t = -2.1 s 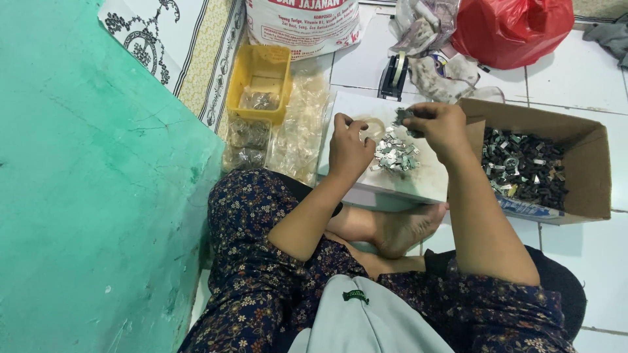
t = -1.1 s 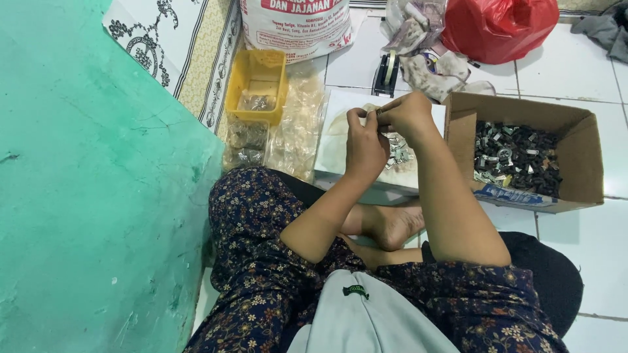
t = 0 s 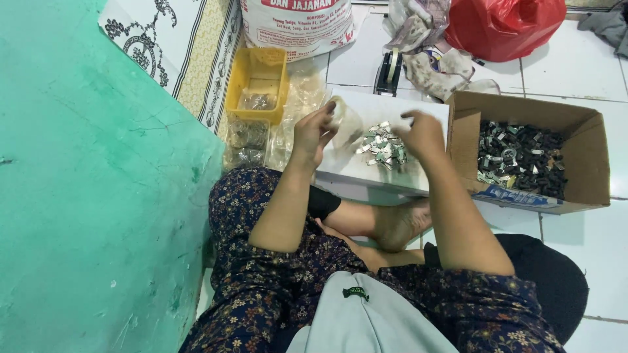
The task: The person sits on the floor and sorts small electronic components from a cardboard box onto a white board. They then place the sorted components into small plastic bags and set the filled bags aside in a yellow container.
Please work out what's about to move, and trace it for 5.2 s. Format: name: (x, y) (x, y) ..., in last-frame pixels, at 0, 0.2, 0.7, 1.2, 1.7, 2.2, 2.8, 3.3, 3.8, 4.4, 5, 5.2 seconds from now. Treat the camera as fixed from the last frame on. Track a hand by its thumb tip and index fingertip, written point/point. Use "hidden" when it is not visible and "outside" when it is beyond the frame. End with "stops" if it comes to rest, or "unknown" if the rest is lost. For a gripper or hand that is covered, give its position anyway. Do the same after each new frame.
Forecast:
small clear plastic bag: (343, 126) (339, 135) (352, 130) (365, 123) (365, 131) (374, 133) (374, 133) (372, 130) (368, 131) (360, 127) (335, 137) (335, 136)
bunch of small silver metal components: (384, 145) (384, 145) (374, 140) (384, 147) (400, 133) (387, 126) (377, 129) (380, 125) (388, 158) (388, 158) (368, 138) (367, 146)
left hand: (332, 117)/(331, 103) (326, 129)/(325, 116) (356, 139)/(352, 119) (367, 134)/(363, 113) (369, 143)/(360, 122) (382, 141)/(370, 120) (380, 142)/(371, 119) (375, 141)/(371, 119) (373, 139)/(370, 117) (361, 135)/(360, 113) (322, 139)/(316, 120) (322, 141)/(315, 122)
right hand: (395, 131)/(403, 117) (374, 157)/(399, 132) (375, 155)/(386, 140) (390, 150)/(393, 139) (401, 138)/(407, 129) (387, 127)/(391, 114) (375, 133)/(380, 115) (378, 129)/(387, 119) (382, 138)/(377, 120) (372, 129)/(365, 111) (355, 151)/(358, 131) (366, 150)/(364, 135)

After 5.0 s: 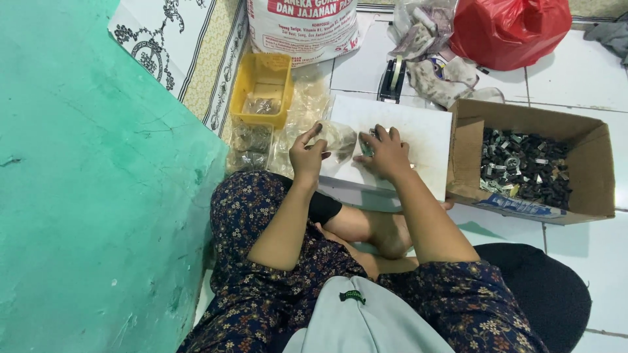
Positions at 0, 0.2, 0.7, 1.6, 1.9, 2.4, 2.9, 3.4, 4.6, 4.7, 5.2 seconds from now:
small clear plastic bag: (338, 142) (337, 141) (353, 137) (368, 133) (368, 137) (362, 132) (343, 137) (343, 132) (363, 134) stops
bunch of small silver metal components: (370, 143) (369, 151) (379, 155) (381, 138) (375, 134) (386, 161) (386, 161) (378, 156) (406, 146) (409, 134) (370, 132)
left hand: (324, 144)/(319, 125) (324, 146)/(318, 127) (355, 144)/(350, 125) (376, 145)/(368, 122) (377, 147)/(370, 120) (367, 141)/(363, 117) (332, 131)/(331, 111) (337, 125)/(335, 110) (359, 139)/(360, 124) stops
right hand: (357, 156)/(361, 136) (369, 156)/(367, 141) (384, 148)/(377, 140) (384, 140)/(380, 132) (377, 139)/(374, 126) (374, 131)/(371, 115) (388, 149)/(395, 130) (387, 167)/(387, 148) (408, 146)/(412, 136) (407, 133)/(414, 125) (374, 134)/(376, 124)

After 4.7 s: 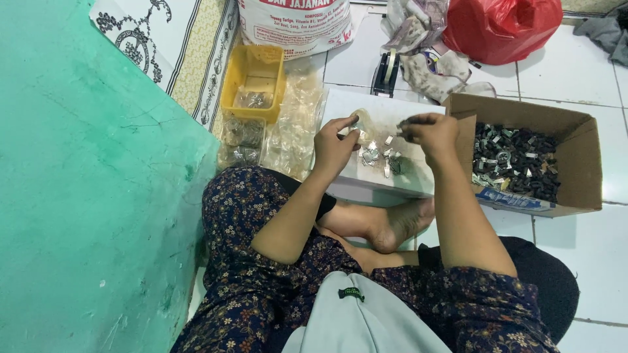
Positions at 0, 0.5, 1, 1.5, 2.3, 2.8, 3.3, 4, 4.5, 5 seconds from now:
small clear plastic bag: (360, 128) (358, 131) (359, 127) (357, 128) (347, 129) (355, 133) (358, 132) (357, 133) (355, 129) (337, 135)
bunch of small silver metal components: (403, 129) (365, 127) (380, 157) (380, 157) (363, 151) (372, 148) (392, 130) (366, 127) (386, 160) (386, 160)
left hand: (357, 132)/(356, 117) (358, 133)/(357, 115) (355, 136)/(359, 112) (354, 139)/(348, 116) (342, 134)/(334, 117) (350, 137)/(341, 121) (353, 139)/(344, 122) (362, 138)/(357, 118) (354, 136)/(353, 115) (328, 131)/(319, 116)
right hand: (402, 129)/(408, 121) (369, 129)/(371, 120) (366, 136)/(365, 120) (367, 124)/(365, 108) (366, 159)/(361, 148) (376, 155)/(371, 143) (392, 129)/(396, 123) (362, 139)/(367, 123) (367, 132)/(362, 119) (395, 182)/(386, 134)

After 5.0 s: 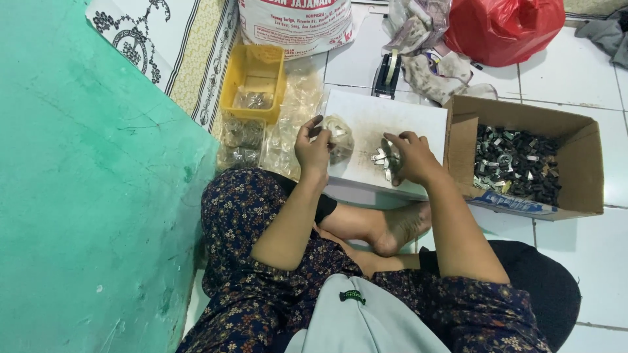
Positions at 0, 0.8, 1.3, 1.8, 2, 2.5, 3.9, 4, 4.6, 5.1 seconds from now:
small clear plastic bag: (338, 138) (361, 145) (354, 140) (360, 141) (365, 140) (361, 137) (352, 136) (347, 136) (349, 143) (345, 144)
bunch of small silver metal components: (387, 161) (377, 154) (379, 150) (394, 152) (404, 121) (362, 127) (387, 163) (387, 163) (371, 157) (378, 158)
left hand: (328, 135)/(320, 119) (346, 131)/(353, 122) (344, 124)/(342, 123) (350, 136)/(345, 132) (355, 134)/(350, 131) (353, 125)/(350, 125) (342, 136)/(335, 123) (334, 135)/(328, 124) (339, 143)/(335, 127) (328, 130)/(325, 126)
right hand: (395, 185)/(387, 137) (379, 158)/(375, 144) (378, 159)/(378, 145) (391, 148)/(395, 138) (397, 124)/(410, 116) (361, 133)/(370, 122) (397, 154)/(406, 143) (400, 180)/(411, 158) (367, 177)/(361, 145) (378, 162)/(376, 153)

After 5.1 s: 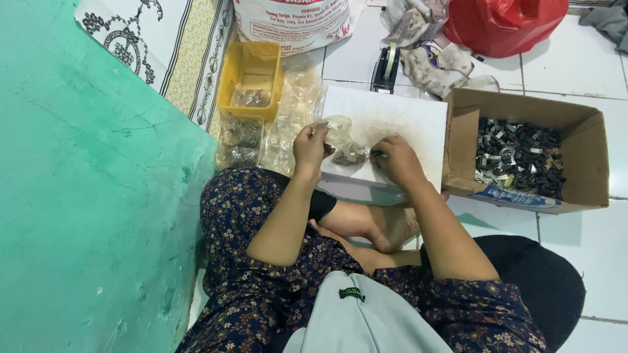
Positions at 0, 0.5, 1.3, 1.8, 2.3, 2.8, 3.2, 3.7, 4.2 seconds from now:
small clear plastic bag: (343, 141) (352, 147) (356, 144) (355, 142) (362, 143) (357, 143) (364, 142) (377, 139) (386, 142)
bunch of small silver metal components: (377, 155) (381, 159) (389, 163) (402, 151) (391, 113) (352, 159) (357, 157) (380, 157) (371, 167)
left hand: (326, 128)/(323, 124) (342, 134)/(344, 126) (355, 130)/(349, 120) (352, 137)/(344, 120) (359, 140)/(351, 122) (349, 137)/(344, 119) (349, 137)/(355, 117) (382, 186)/(376, 120) (384, 173)/(372, 152)
right hand: (378, 159)/(375, 150) (380, 164)/(375, 156) (393, 164)/(388, 162) (399, 155)/(403, 147) (388, 121)/(389, 103) (367, 130)/(367, 113) (379, 135)/(378, 122) (396, 122)/(398, 112) (409, 117)/(412, 112)

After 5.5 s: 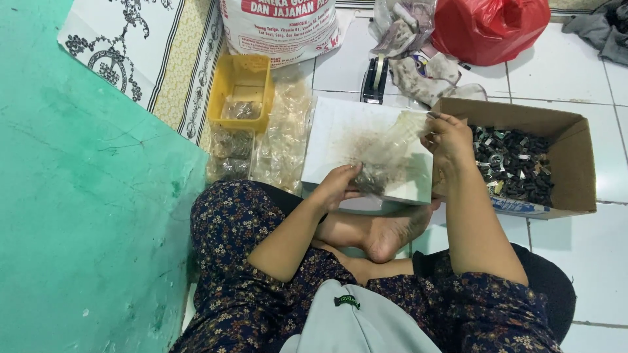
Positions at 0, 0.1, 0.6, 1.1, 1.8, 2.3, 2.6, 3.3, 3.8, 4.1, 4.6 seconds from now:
small clear plastic bag: (389, 155) (388, 155) (381, 157) (379, 157) (370, 152) (366, 151) (364, 157) stops
bunch of small silver metal components: (370, 181) (370, 180) (366, 180) (369, 184) (365, 178) (362, 174) (362, 173) (363, 169) stops
left hand: (364, 163)/(366, 169) (363, 157)/(363, 164) (355, 165)/(341, 148) (368, 186)/(350, 179) (377, 119)/(374, 102) (361, 124)/(355, 118) (350, 128)/(359, 121) (359, 144)/(354, 118) (349, 140)/(355, 143) (352, 143)/(354, 149) (359, 151)/(366, 145)
right hand: (426, 122)/(431, 116) (425, 120)/(430, 113) (413, 120)/(417, 111) (397, 141)/(402, 131) (386, 116)/(395, 100) (377, 122)/(382, 116) (381, 130)/(379, 126) (377, 149)/(380, 131) (382, 139)/(377, 138) (374, 151)/(379, 134) (383, 147)/(392, 158)

